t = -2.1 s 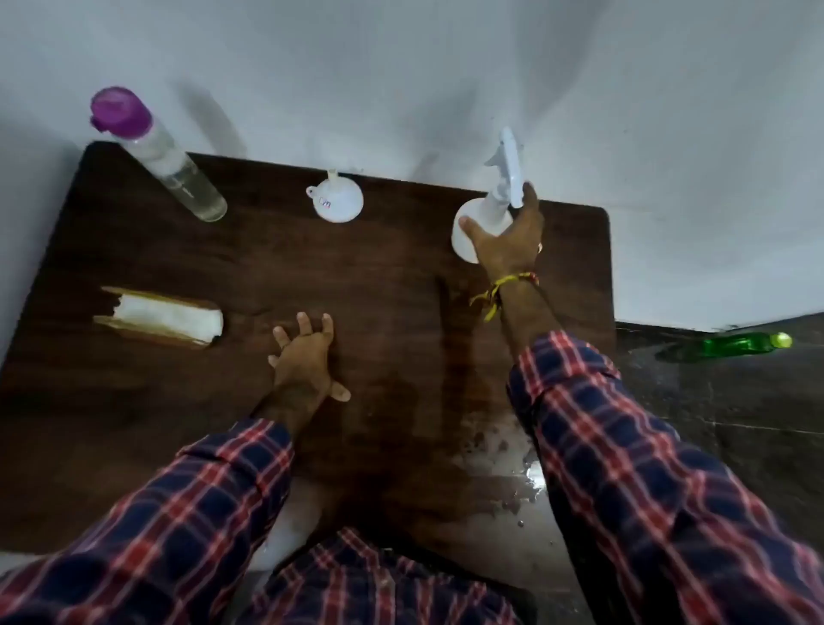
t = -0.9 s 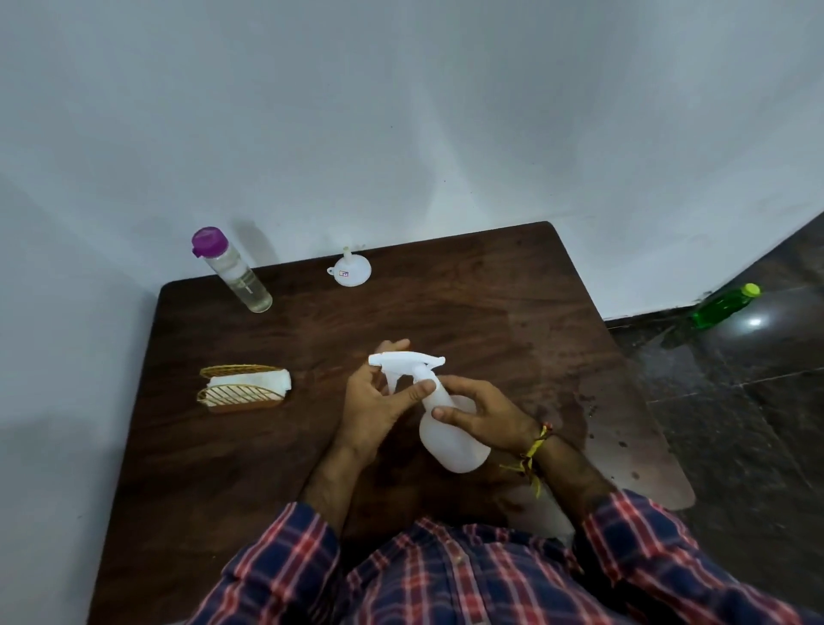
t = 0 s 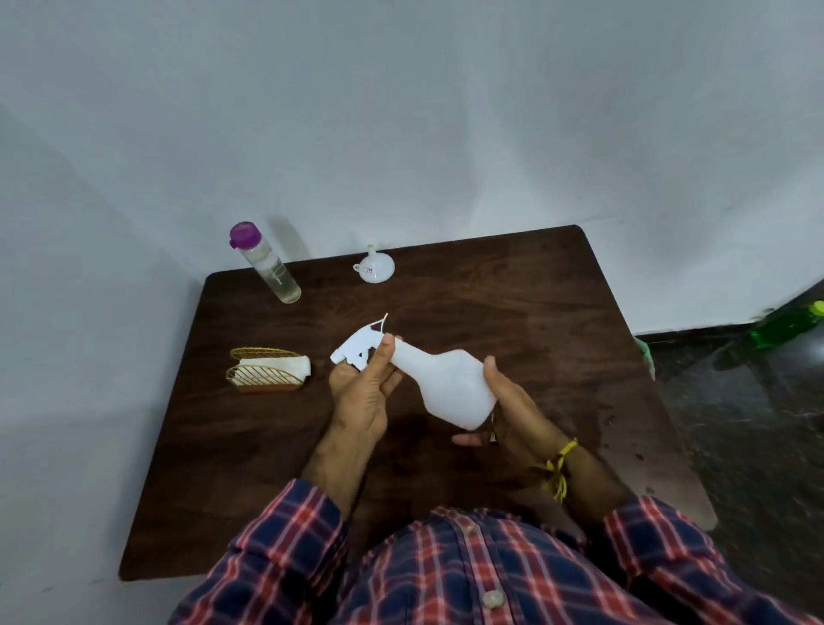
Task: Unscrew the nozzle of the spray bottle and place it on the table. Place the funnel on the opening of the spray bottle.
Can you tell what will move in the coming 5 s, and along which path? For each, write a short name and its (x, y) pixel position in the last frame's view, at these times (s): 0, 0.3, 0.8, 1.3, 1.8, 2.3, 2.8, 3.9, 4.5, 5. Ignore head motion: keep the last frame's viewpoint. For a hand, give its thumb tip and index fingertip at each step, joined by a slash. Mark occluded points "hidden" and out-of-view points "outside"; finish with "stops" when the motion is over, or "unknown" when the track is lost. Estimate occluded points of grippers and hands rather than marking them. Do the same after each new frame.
white spray bottle body: (451, 384) (445, 387) (432, 393) (433, 390) (439, 397) (492, 398) (507, 383) (449, 380) (439, 377) (439, 377)
white trigger nozzle with tube: (360, 344) (352, 348) (338, 358) (349, 346) (326, 341) (264, 289) (293, 327) (293, 427) (280, 437) (280, 437)
left hand: (393, 344)/(387, 338) (385, 346)/(374, 339) (370, 352)/(360, 349) (377, 346)/(367, 339) (359, 333)/(351, 335) (304, 274)/(292, 277) (324, 323)/(307, 326) (315, 429)/(273, 441) (368, 418)/(344, 388) (374, 440)/(345, 372)
right hand: (475, 366)/(457, 375) (470, 370)/(454, 386) (446, 404)/(457, 376) (458, 374)/(443, 384) (436, 431)/(458, 365) (490, 438)/(507, 369) (493, 416)/(528, 367) (437, 413)/(483, 375) (432, 418)/(443, 424) (363, 371)/(373, 366)

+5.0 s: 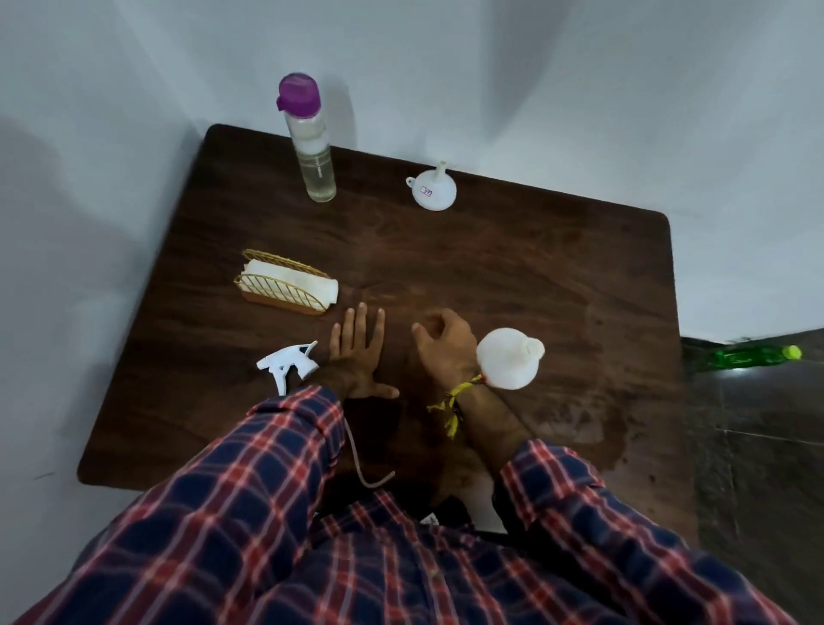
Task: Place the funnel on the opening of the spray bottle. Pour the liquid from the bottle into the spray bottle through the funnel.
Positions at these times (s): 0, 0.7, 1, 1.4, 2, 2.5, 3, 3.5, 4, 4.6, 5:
white spray bottle body: (509, 357) (509, 357) (509, 357) (509, 357) (516, 368) (523, 376) (519, 381) (520, 369) stops
white funnel: (434, 189) (420, 196) (414, 256) (440, 298) (579, 323) (540, 332) (542, 336) (552, 342) stops
clear bottle of liquid: (313, 153) (313, 153) (313, 153) (313, 153) (313, 153) (313, 153) (313, 153) (313, 153) (313, 153) (315, 153) (353, 208)
purple bottle cap: (299, 94) (299, 94) (299, 94) (299, 94) (299, 94) (299, 94) (299, 94) (299, 94) (299, 94) (308, 95) (357, 166)
left hand: (399, 395)/(379, 310) (396, 391)/(375, 310) (397, 390)/(373, 308) (427, 386)/(408, 320) (528, 374)/(506, 331) (532, 372)/(511, 342) (528, 372)/(507, 348) (439, 338)/(414, 294) (261, 373)/(235, 330) (267, 385)/(244, 333) (263, 384)/(242, 335)
right hand: (415, 325)/(423, 318) (398, 202)/(426, 183) (395, 256)/(421, 239) (452, 300)/(447, 278) (592, 341)/(588, 333) (558, 332)/(561, 299) (530, 382)/(551, 305) (504, 349)/(538, 278) (342, 271)/(372, 229) (287, 148)/(332, 115) (328, 209)/(362, 185)

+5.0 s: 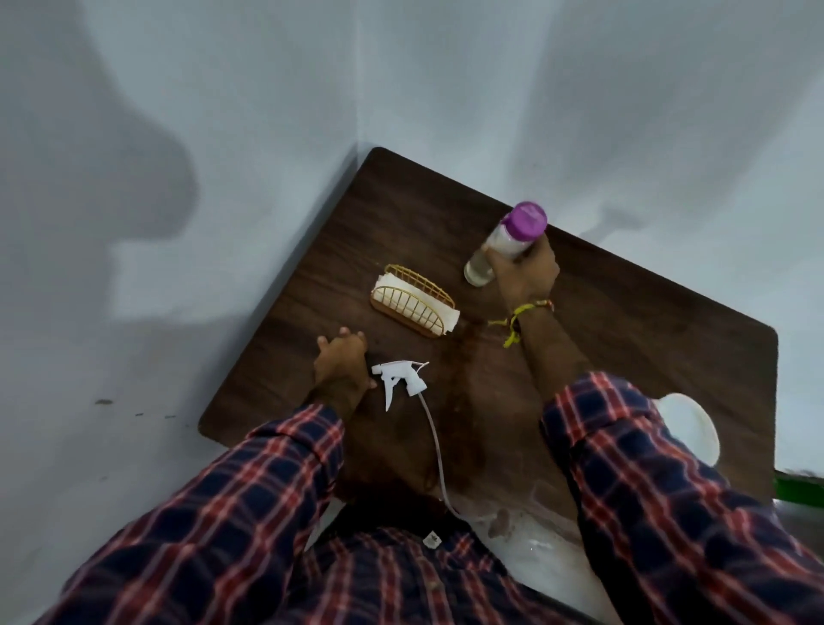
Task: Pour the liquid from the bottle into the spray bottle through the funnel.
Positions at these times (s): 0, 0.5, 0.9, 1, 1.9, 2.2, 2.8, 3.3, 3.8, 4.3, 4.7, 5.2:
clear bottle of liquid: (496, 251) (552, 404) (591, 484) (619, 512) (739, 572) (741, 561) (749, 553) (735, 562) (754, 569) (725, 558) (719, 549) (746, 544)
purple bottle cap: (525, 220) (609, 378) (687, 497) (709, 515) outside outside outside outside outside outside outside (586, 505)
left hand: (368, 387)/(357, 335) (560, 407)/(545, 340) (700, 522)/(696, 479) (719, 530)/(716, 495) outside outside outside outside outside outside outside (606, 536)/(587, 490)
right hand: (484, 250)/(517, 235) (547, 407)/(583, 378) (614, 498)/(644, 454) (648, 521)/(672, 476) (789, 585)/(808, 547) (783, 575)/(817, 548) (785, 566)/(811, 559) (771, 578)/(802, 566) (789, 579)/(817, 566) (750, 567)/(782, 555) (733, 571)/(774, 557) (754, 560)/(789, 553)

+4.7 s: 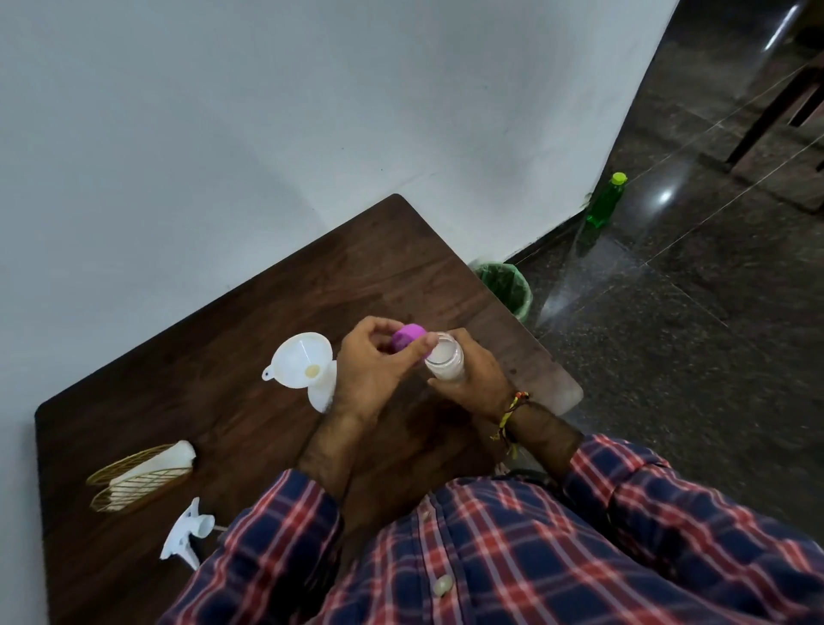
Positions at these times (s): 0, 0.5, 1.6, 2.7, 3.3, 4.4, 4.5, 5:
clear bottle of liquid: (447, 363) (434, 350) (356, 331) (387, 315) (385, 312) stops
purple bottle cap: (408, 338) (358, 444) (329, 460) stops
left hand: (435, 337)/(406, 326) (384, 445)/(357, 432) (339, 370)/(291, 327) stops
right hand: (428, 381)/(441, 343) (411, 369)/(430, 337) (355, 354)/(348, 310) (379, 337)/(349, 305) (379, 334)/(346, 304) stops

